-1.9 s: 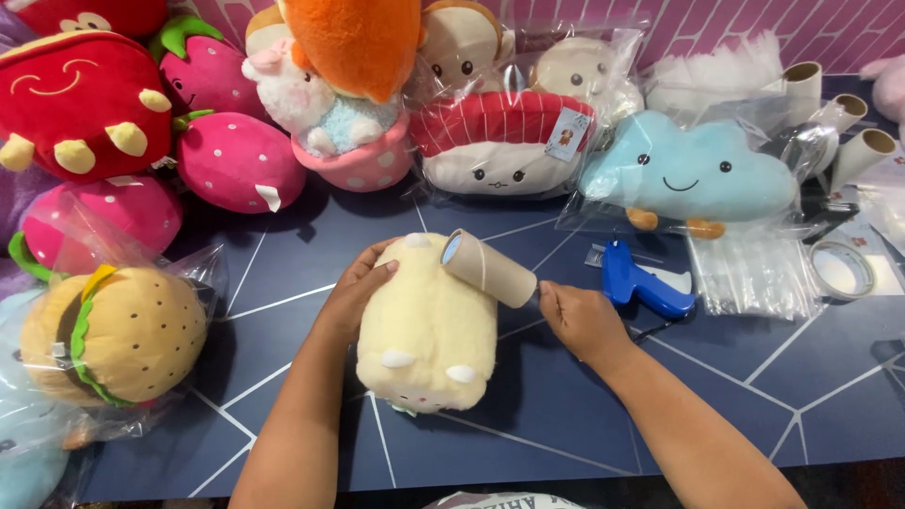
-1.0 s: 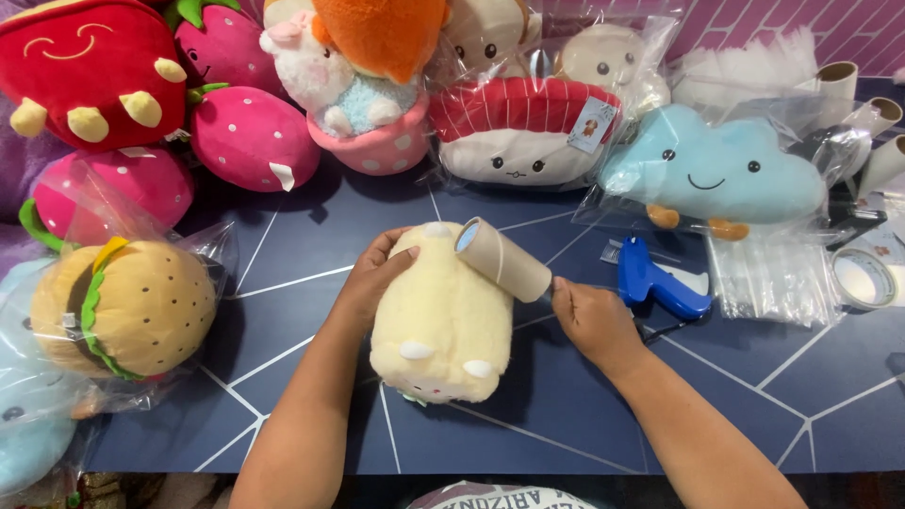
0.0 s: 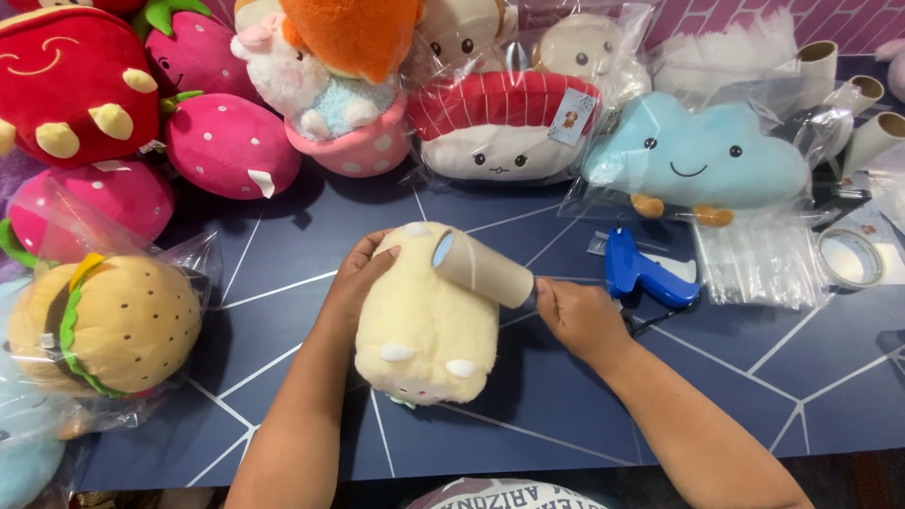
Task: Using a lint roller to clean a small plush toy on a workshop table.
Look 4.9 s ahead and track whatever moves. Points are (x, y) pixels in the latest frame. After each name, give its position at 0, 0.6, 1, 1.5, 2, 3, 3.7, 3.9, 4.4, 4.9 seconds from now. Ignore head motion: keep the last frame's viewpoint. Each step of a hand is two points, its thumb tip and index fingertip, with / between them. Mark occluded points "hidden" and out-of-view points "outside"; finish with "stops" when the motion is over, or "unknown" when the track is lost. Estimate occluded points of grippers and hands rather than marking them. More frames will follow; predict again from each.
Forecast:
pale yellow plush toy: (427, 315) (421, 312) (423, 308) (425, 316) (411, 246) (431, 245) (438, 252) (439, 251) (433, 244) (429, 241)
lint roller with blue handle: (485, 270) (465, 323) (493, 239) (491, 238) (534, 240) (457, 304) (522, 224) (477, 280) (462, 298) (454, 306)
left hand: (396, 249)/(398, 232) (384, 251)/(393, 236) (379, 254)/(387, 247) (407, 259)/(397, 233) (393, 291)/(323, 225) (443, 283)/(395, 228) (458, 292)/(427, 240) (457, 291)/(421, 240) (453, 287)/(417, 239) (438, 275)/(401, 238)
right hand: (535, 287)/(550, 309) (522, 311)/(537, 330) (533, 272)/(528, 310) (504, 297)/(509, 295) (563, 279)/(551, 295) (498, 325)/(513, 314) (552, 279)/(564, 280) (516, 318)/(528, 307) (503, 327)/(520, 314) (497, 328)/(513, 316)

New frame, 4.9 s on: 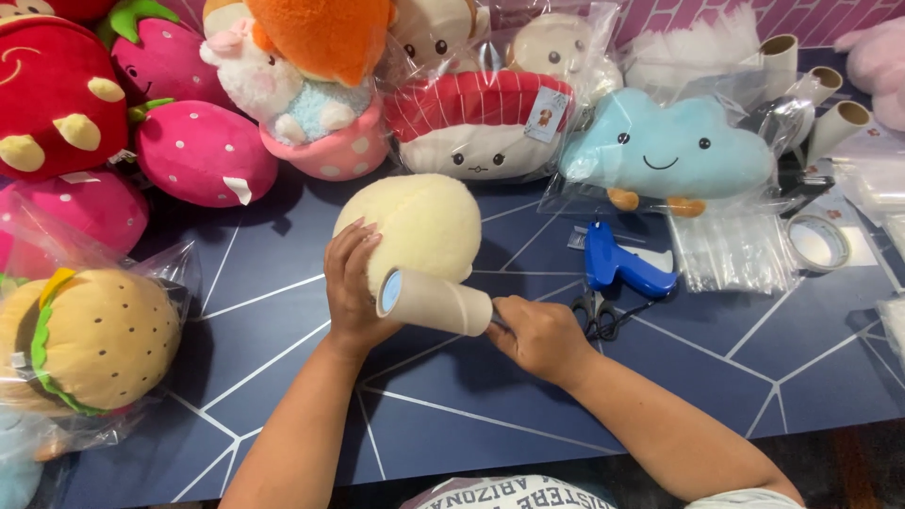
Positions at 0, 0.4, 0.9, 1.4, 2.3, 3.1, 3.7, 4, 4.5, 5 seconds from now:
lint roller with blue handle: (437, 304) (460, 273) (452, 285) (468, 269) (453, 289) (485, 240) (435, 310) (490, 236) (491, 233) (496, 227)
left hand: (418, 274)/(379, 239) (425, 281)/(378, 239) (434, 285)/(386, 243) (436, 293)/(406, 256) (436, 293)/(416, 273) (432, 285)/(389, 262) (417, 281)/(372, 258) (426, 284)/(373, 258) (424, 286)/(366, 259) (431, 287)/(385, 263)
right hand: (480, 324)/(496, 312) (495, 309)/(510, 301) (491, 315)/(504, 303) (506, 306)/(520, 301) (499, 317)/(517, 310) (511, 288)/(522, 282) (480, 327)/(490, 316) (511, 284)/(514, 278) (510, 284)/(512, 288) (516, 276)/(523, 270)

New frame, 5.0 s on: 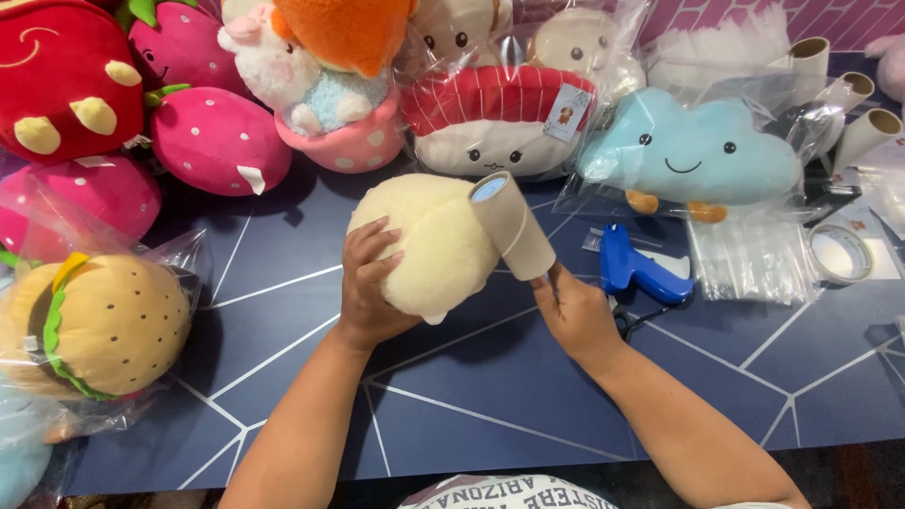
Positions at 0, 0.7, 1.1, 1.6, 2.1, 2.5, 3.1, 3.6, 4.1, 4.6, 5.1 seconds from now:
lint roller with blue handle: (513, 228) (451, 299) (474, 274) (511, 227) (501, 242) (450, 304) (430, 326) (446, 304) (493, 251) (506, 239) (480, 269)
left hand: (446, 285)/(402, 260) (441, 282)/(413, 268) (439, 285)/(419, 266) (439, 283)/(409, 270) (439, 285)/(386, 258) (444, 284)/(400, 251) (426, 285)/(405, 249) (433, 281)/(381, 244) (433, 290)/(374, 245) (441, 296)/(408, 241) (432, 287)/(405, 239)
right hand: (532, 278)/(539, 272) (495, 330)/(510, 319) (509, 317)/(523, 306) (529, 278)/(527, 300) (521, 290)/(525, 299) (494, 332)/(510, 320) (482, 344)/(499, 328) (485, 332)/(501, 326) (516, 293)/(517, 313) (536, 281)/(538, 276) (521, 312)/(531, 302)

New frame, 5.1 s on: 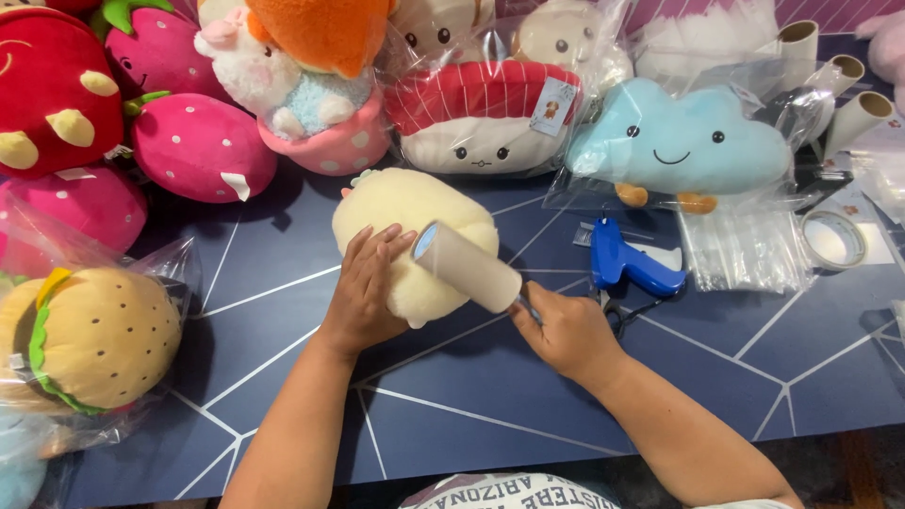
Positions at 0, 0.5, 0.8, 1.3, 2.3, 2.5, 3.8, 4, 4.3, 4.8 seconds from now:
pale yellow plush toy: (416, 243) (414, 234) (410, 232) (401, 234) (403, 247) (400, 246) (451, 238) (448, 240) (450, 238) (441, 239)
lint roller with blue handle: (470, 267) (443, 290) (423, 320) (437, 301) (452, 290) (483, 243) (545, 191) (524, 202) (447, 291) (484, 244)
left hand: (421, 288)/(388, 242) (432, 283)/(371, 234) (415, 277)/(358, 228) (420, 281)/(378, 242) (417, 303)/(350, 250) (416, 299)/(347, 247) (442, 304)/(378, 217) (436, 297)/(385, 233) (440, 315)/(378, 246) (427, 308)/(383, 241)
right hand: (512, 309)/(523, 299) (494, 324)/(506, 317) (479, 341)/(493, 331) (485, 328)/(499, 320) (489, 320)/(499, 314) (503, 289)/(501, 285) (515, 269)/(535, 263) (523, 255)/(529, 252) (487, 326)/(496, 308) (503, 299)/(518, 285)

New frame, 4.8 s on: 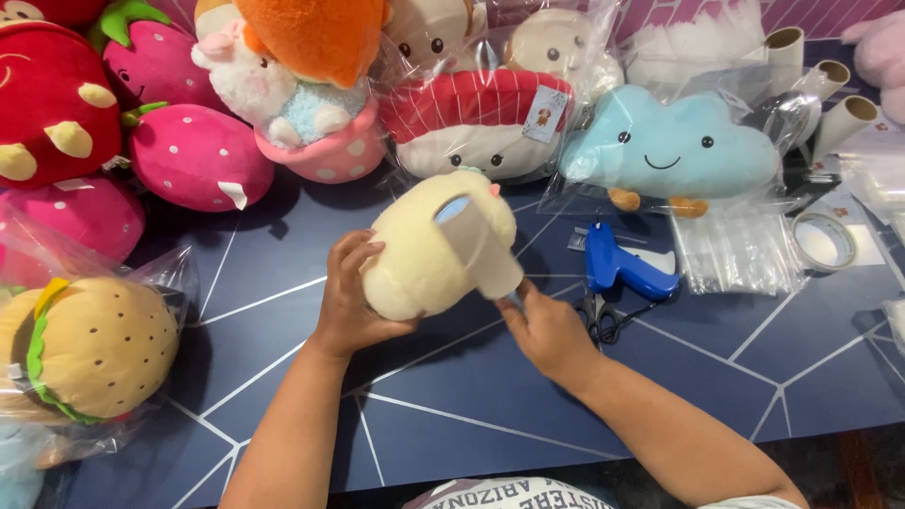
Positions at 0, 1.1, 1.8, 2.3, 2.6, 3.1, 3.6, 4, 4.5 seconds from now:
pale yellow plush toy: (436, 245) (425, 240) (424, 247) (412, 241) (410, 240) (409, 237) (423, 245) stops
lint roller with blue handle: (478, 249) (463, 263) (439, 285) (435, 286) (450, 267) (446, 275) (442, 286) (488, 231) (500, 223)
left hand: (423, 313)/(378, 247) (413, 297)/(360, 248) (389, 270)/(346, 241) (355, 249)/(341, 230) (350, 247)/(340, 227) (343, 245)/(338, 221) (351, 238)/(386, 261) (350, 272)/(333, 217) (406, 303)/(371, 240)
right hand: (498, 303)/(512, 290) (490, 311)/(503, 297) (482, 323)/(492, 307) (481, 323)/(489, 310) (487, 319)/(497, 299) (486, 321)/(497, 306) (478, 324)/(492, 314) (502, 286)/(514, 273) (510, 278)/(522, 272)

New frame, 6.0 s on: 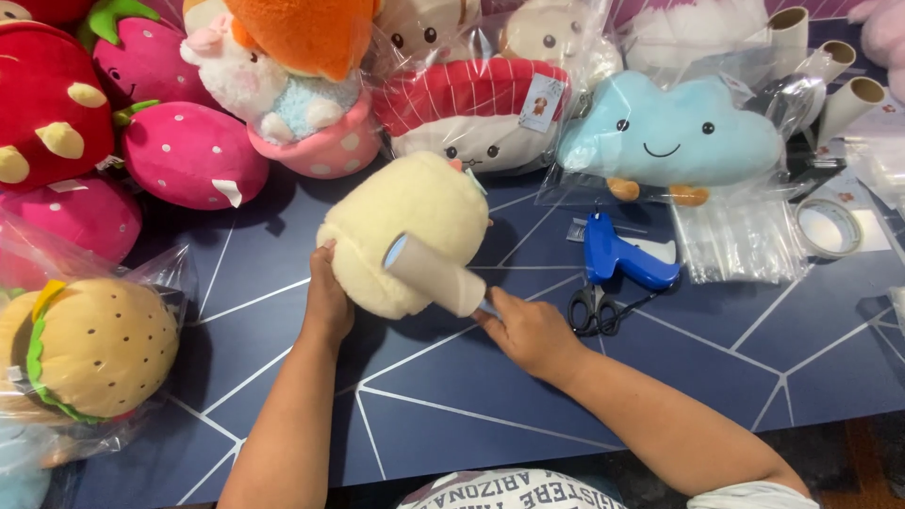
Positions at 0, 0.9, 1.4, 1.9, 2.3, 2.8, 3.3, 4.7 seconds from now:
lint roller with blue handle: (436, 276) (451, 254) (468, 239) (474, 231) (472, 237) (481, 225) (476, 236) (452, 268)
left hand: (332, 235)/(357, 226) (354, 235)/(329, 219) (338, 229)/(355, 222) (341, 236)/(370, 247) (348, 227)/(361, 220) (367, 257)/(345, 210) (385, 280)/(349, 218) (363, 259)/(330, 213)
right hand: (477, 314)/(490, 304) (483, 301)/(492, 286) (485, 290)/(501, 284) (491, 285)/(504, 278) (493, 286)/(504, 278) (498, 282)/(509, 272) (493, 290)/(503, 279) (485, 311)/(499, 298)

